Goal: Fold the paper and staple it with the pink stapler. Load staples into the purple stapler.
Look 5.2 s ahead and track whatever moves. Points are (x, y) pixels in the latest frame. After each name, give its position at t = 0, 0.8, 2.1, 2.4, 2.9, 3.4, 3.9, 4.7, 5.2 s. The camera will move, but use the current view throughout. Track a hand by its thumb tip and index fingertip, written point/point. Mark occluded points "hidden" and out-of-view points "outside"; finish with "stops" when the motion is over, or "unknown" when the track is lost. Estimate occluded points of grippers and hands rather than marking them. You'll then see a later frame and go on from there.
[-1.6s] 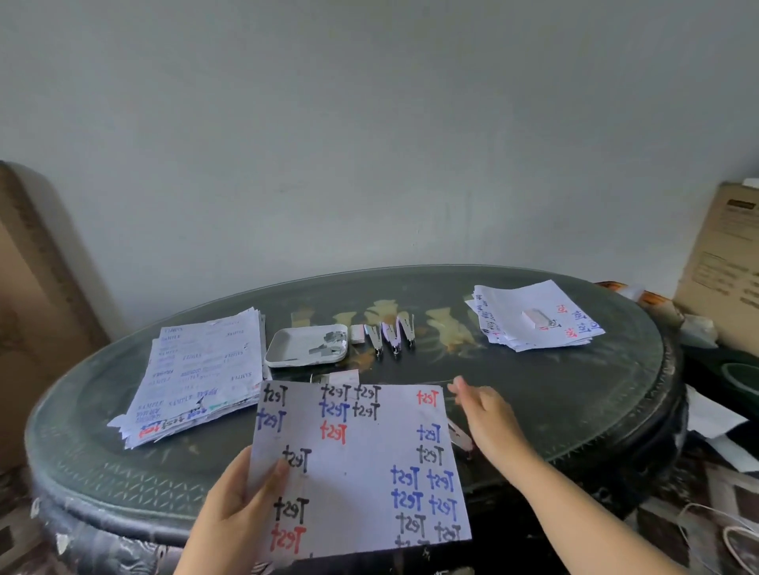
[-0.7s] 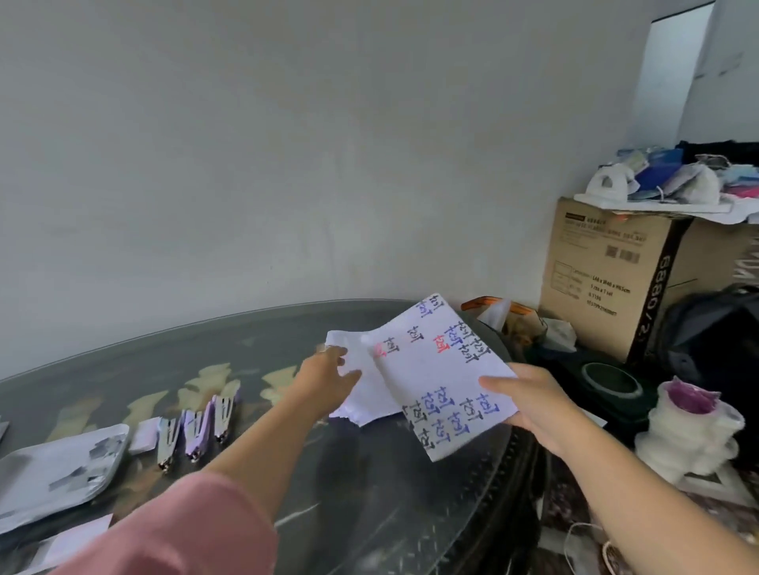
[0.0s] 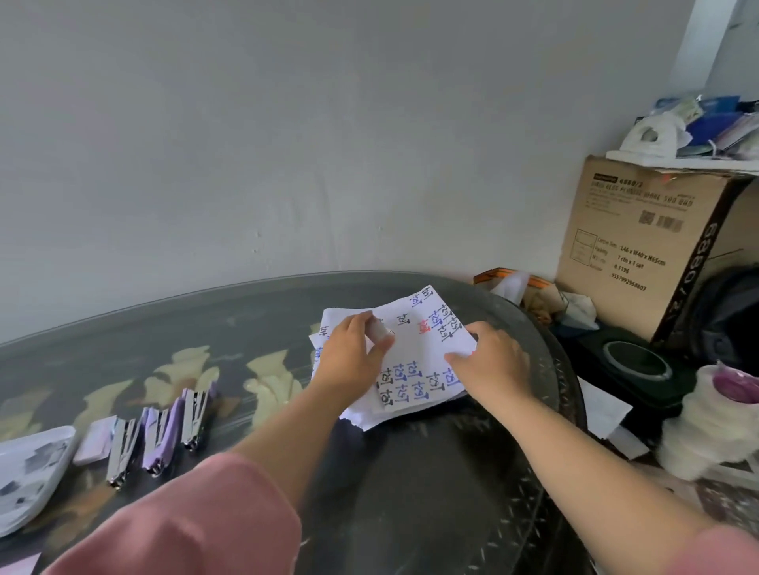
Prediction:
small pale pink block: (377, 331) (396, 359) stops
pink stapler: hidden outside hidden hidden (202, 431) stops
purple stapler: (196, 415) (196, 415) (196, 415) (194, 409) outside outside outside outside outside
left hand: (389, 336)/(375, 318) outside/(6, 533) outside outside outside outside outside outside outside
right hand: (451, 351)/(463, 335) outside (183, 417)/(227, 416) (198, 421)/(216, 440) outside outside outside outside outside

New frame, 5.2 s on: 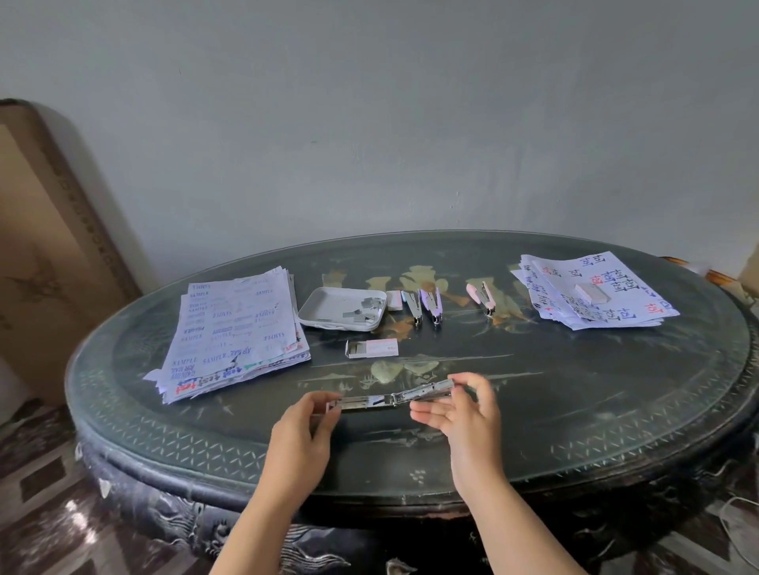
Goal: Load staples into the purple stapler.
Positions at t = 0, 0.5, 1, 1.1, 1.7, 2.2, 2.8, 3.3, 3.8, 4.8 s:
purple stapler: (393, 398) (410, 412) (397, 418) (384, 431) (395, 434) (389, 434) stops
left hand: (336, 416)/(342, 408) (379, 448)/(371, 433) (367, 433)/(360, 395) (370, 438)/(370, 415) (371, 437)/(368, 429) (371, 441)/(366, 431) stops
right hand: (460, 389)/(449, 379) (432, 380)/(449, 364) (394, 420)/(385, 390) (385, 437)/(370, 404) (400, 441)/(378, 434) (396, 442)/(401, 433) (409, 432)/(402, 439) (409, 423)/(369, 430) (402, 421)/(367, 430) (397, 430)/(402, 427)

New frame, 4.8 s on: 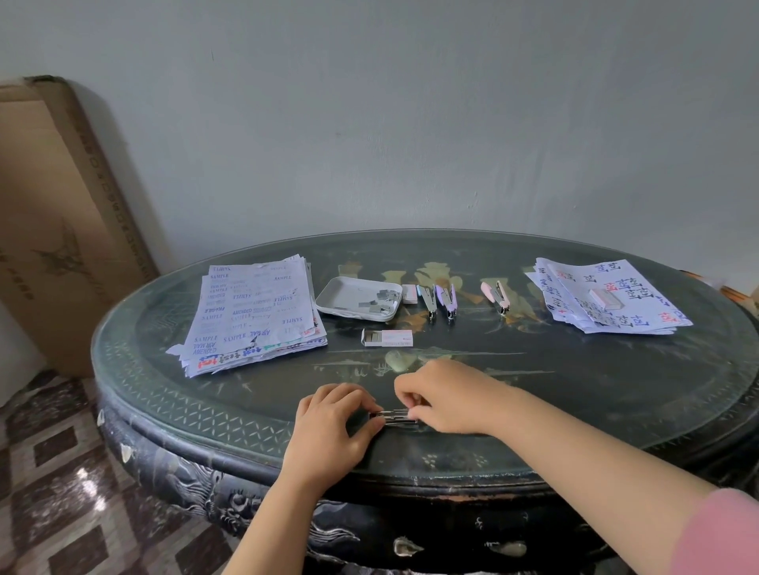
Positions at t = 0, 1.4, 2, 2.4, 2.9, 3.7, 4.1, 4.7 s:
purple stapler: (400, 416) (426, 406) (426, 406) (426, 406) (426, 406) (426, 406) (398, 409) (409, 408)
open pink staple box: (387, 338) (387, 338) (387, 338) (369, 340) (374, 338) (383, 335) stops
strip of staples: hidden hidden hidden hidden hidden (381, 310) (401, 395) (419, 397)
left hand: (384, 422)/(376, 418) (336, 330)/(327, 312) (337, 332)/(327, 312) (337, 331)/(326, 312) (337, 333)/(326, 313) (334, 334)/(332, 318) (383, 419)/(379, 398) (381, 415)/(377, 402)
right hand: (411, 415)/(416, 412) (369, 313)/(371, 315) (365, 338)/(366, 335) (364, 334)/(358, 335) (357, 335)/(358, 341) (381, 326)/(374, 313) (406, 397)/(403, 377) (415, 405)/(413, 389)

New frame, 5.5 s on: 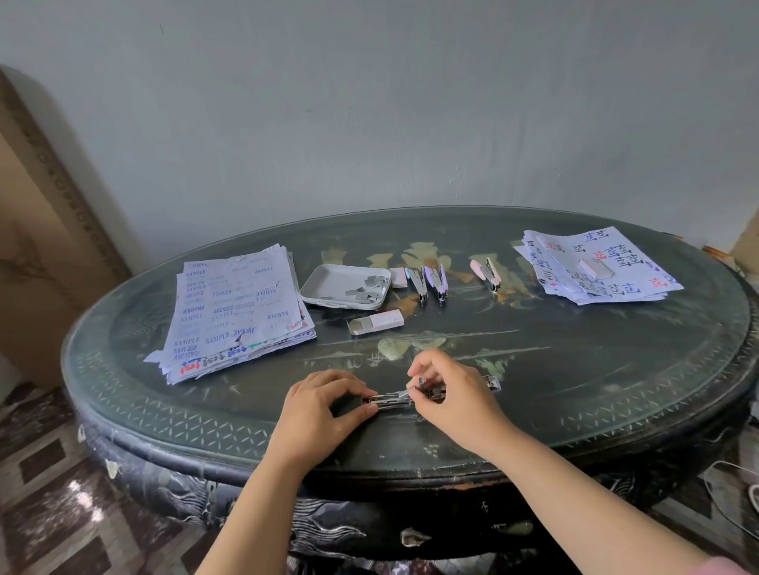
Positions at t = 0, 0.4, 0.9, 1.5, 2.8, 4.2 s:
strip of staples: (414, 387) (411, 389) (401, 397) hidden hidden hidden
left hand: (377, 408)/(373, 396) (377, 406)/(373, 395) (376, 408)/(373, 395) (377, 408)/(373, 396) (377, 407)/(374, 394) (386, 426)/(378, 373)
right hand: (412, 393)/(411, 380) (413, 398)/(412, 388) (407, 407)/(404, 391) (406, 407)/(373, 376) (422, 389)/(420, 374) (397, 413)/(395, 391)

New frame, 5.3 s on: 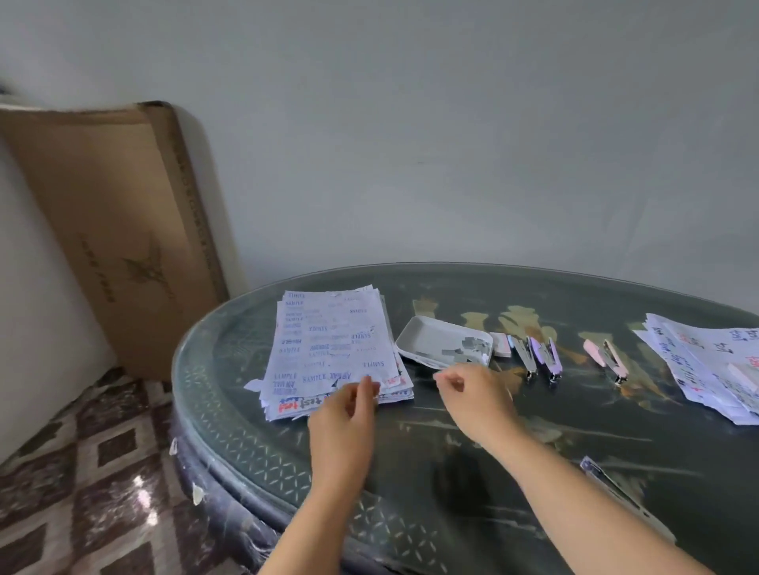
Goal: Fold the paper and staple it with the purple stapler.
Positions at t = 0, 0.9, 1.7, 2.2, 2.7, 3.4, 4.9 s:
printed resume sheet with blue stamps on back: (331, 341) (326, 337) (460, 484) (515, 543) (490, 514) (481, 491) (513, 552)
left hand: (367, 382)/(378, 401) (272, 352)/(270, 356) (347, 486)/(377, 478) (416, 572)/(432, 537) (420, 503)/(401, 456) (441, 484)/(439, 434) outside/(436, 509)
right hand: (449, 385)/(445, 396) (393, 349)/(395, 329) (557, 513)/(517, 482) outside (573, 536)/(561, 491) (516, 496)/(518, 463) outside

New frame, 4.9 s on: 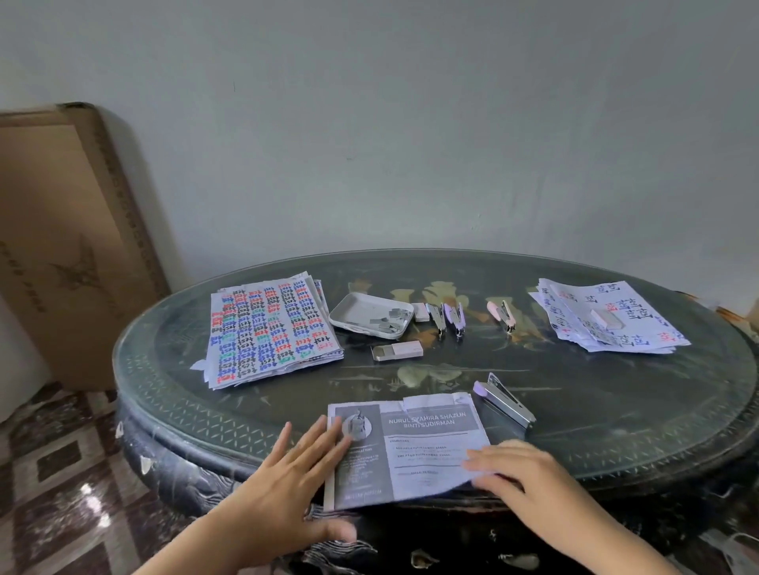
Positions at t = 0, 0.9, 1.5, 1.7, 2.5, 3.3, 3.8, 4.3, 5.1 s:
purple stapler: (505, 400) (496, 382) (449, 327) (388, 362) (445, 361) (424, 366) (420, 370) (480, 368) (468, 350)
printed resume sheet with blue stamps on back: (406, 451) (383, 451) (394, 453) (402, 460) (465, 462) (465, 459) (462, 462) (452, 458) (452, 440)
left hand: (357, 522)/(350, 432) (336, 408)/(343, 420) (336, 402)/(342, 416) (341, 411)/(354, 413) (409, 412)/(415, 424) (401, 413)/(408, 426) (399, 419)/(402, 435) (384, 412)/(386, 428) (373, 398)/(381, 417)
right hand: (473, 490)/(457, 475) (477, 381)/(497, 368) (433, 335)/(418, 321) (384, 379)/(369, 365) (436, 392)/(416, 375) (413, 405)/(403, 369) (400, 406)/(401, 375) (472, 418)/(464, 393) (454, 388)/(451, 361)

